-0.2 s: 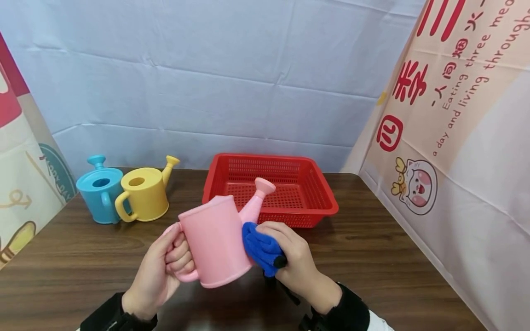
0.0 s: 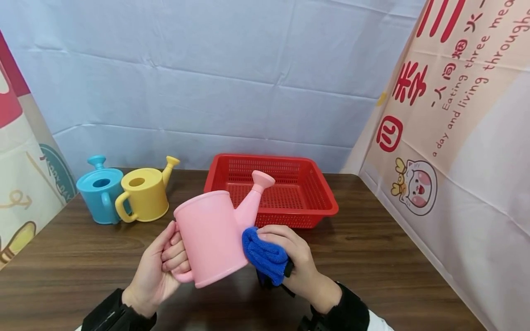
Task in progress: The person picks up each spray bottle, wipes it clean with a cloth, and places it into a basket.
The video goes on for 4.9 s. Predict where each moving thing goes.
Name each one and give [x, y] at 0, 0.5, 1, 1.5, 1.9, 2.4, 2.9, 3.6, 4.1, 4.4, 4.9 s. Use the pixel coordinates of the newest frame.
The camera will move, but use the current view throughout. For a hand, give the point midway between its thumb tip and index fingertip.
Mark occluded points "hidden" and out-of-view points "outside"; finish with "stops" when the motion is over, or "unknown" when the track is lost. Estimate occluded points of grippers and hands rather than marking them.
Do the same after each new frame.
pink watering can: [211, 239] [218, 256] [212, 247] [221, 255] [214, 251] [225, 257] [228, 262] [223, 263] [225, 267] [225, 270] [221, 253]
blue cloth with black trim: [267, 256] [283, 237] [271, 267] [285, 240] [275, 251] [279, 244] [283, 239] [279, 246] [287, 238] [288, 239] [276, 252]
left hand: [179, 233] [184, 244] [179, 238] [186, 243] [177, 240] [193, 242] [196, 245] [193, 245] [194, 249] [193, 250] [184, 246]
right hand: [264, 248] [287, 226] [270, 256] [287, 231] [275, 235] [276, 230] [281, 227] [278, 233] [288, 223] [289, 225] [269, 240]

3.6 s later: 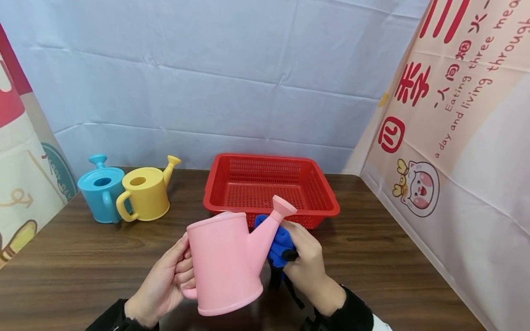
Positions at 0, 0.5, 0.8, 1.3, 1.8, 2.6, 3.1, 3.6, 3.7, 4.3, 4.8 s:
pink watering can: [224, 263] [225, 267] [225, 270] [222, 253] [215, 243] [227, 258] [224, 256] [231, 275] [231, 277] [234, 269] [242, 266]
blue cloth with black trim: [280, 246] [288, 239] [289, 240] [277, 253] [273, 255] [278, 244] [326, 223] [305, 247] [306, 248] [304, 241] [310, 239]
left hand: [194, 245] [195, 249] [194, 250] [185, 246] [189, 255] [217, 304] [208, 279] [208, 300] [206, 300] [216, 287] [220, 289]
right hand: [280, 234] [289, 223] [290, 226] [271, 240] [274, 244] [274, 241] [328, 210] [304, 221] [306, 221] [300, 230] [314, 218]

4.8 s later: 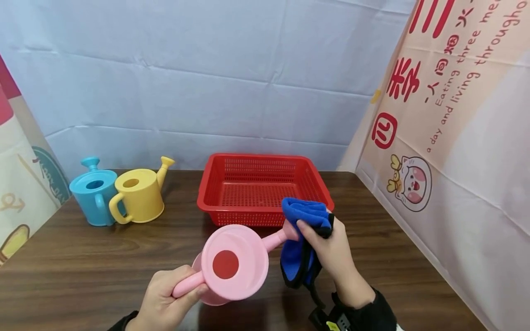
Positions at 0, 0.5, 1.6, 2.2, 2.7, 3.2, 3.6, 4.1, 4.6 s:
pink watering can: [233, 264] [252, 233] [288, 173] [300, 185] [297, 188] [291, 190] stops
blue cloth with black trim: [302, 236] [314, 224] [319, 228] [309, 240] [307, 242] [305, 243] [302, 243] [289, 243] [284, 247]
left hand: [211, 287] [235, 239] [283, 176] [293, 192] [287, 205] [272, 198] [191, 189] [121, 199] [123, 198]
right hand: [306, 215] [330, 197] [331, 205] [313, 216] [311, 217] [309, 217] [307, 217] [292, 222] [286, 226]

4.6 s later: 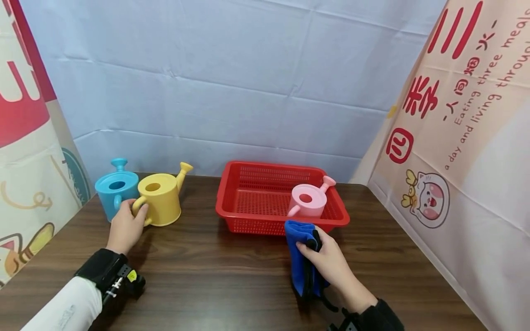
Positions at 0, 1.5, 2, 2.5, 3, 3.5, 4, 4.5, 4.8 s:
yellow watering can: [161, 200] [235, 202] [257, 200] [252, 193] [254, 208] [247, 196] [250, 199] [252, 206] [246, 201]
blue cloth with black trim: [302, 257] [264, 240] [266, 229] [254, 240] [271, 211] [249, 244] [254, 236] [258, 228] [247, 249]
left hand: [147, 202] [222, 201] [252, 214] [246, 201] [254, 210] [241, 199] [246, 208] [248, 214] [240, 207]
right hand: [304, 236] [267, 221] [268, 216] [258, 235] [275, 202] [253, 240] [258, 228] [262, 224] [253, 244]

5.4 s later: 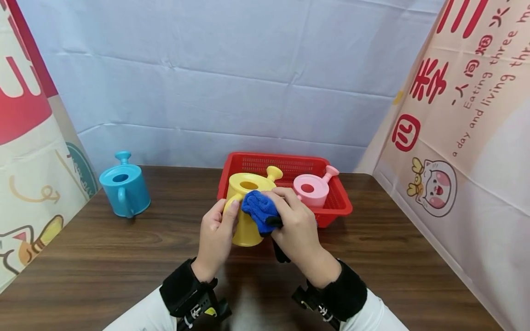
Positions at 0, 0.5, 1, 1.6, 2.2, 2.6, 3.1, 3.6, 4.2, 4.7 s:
yellow watering can: [248, 207] [244, 198] [248, 214] [244, 203] [248, 216] [245, 205] [250, 218] [245, 207] [248, 212] [252, 220]
blue cloth with black trim: [263, 213] [247, 247] [262, 215] [250, 249] [266, 221] [253, 251] [271, 220] [259, 248] [265, 235] [269, 220]
left hand: [244, 209] [232, 203] [238, 210] [229, 207] [235, 213] [227, 206] [236, 213] [227, 206] [227, 207] [232, 209]
right hand: [267, 208] [253, 240] [267, 210] [254, 242] [271, 215] [257, 246] [277, 211] [263, 241] [269, 228] [270, 215]

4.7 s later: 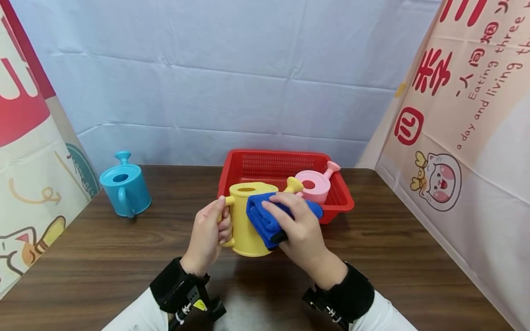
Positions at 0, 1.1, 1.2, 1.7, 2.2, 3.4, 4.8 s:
yellow watering can: [251, 219] [244, 210] [246, 213] [250, 222] [240, 207] [250, 225] [242, 216]
blue cloth with black trim: [268, 219] [263, 241] [265, 237] [271, 219] [264, 233] [281, 220] [283, 229]
left hand: [231, 208] [219, 204] [221, 206] [226, 212] [209, 205] [222, 222] [213, 221]
right hand: [269, 214] [262, 239] [265, 234] [276, 215] [270, 229] [284, 210] [283, 209]

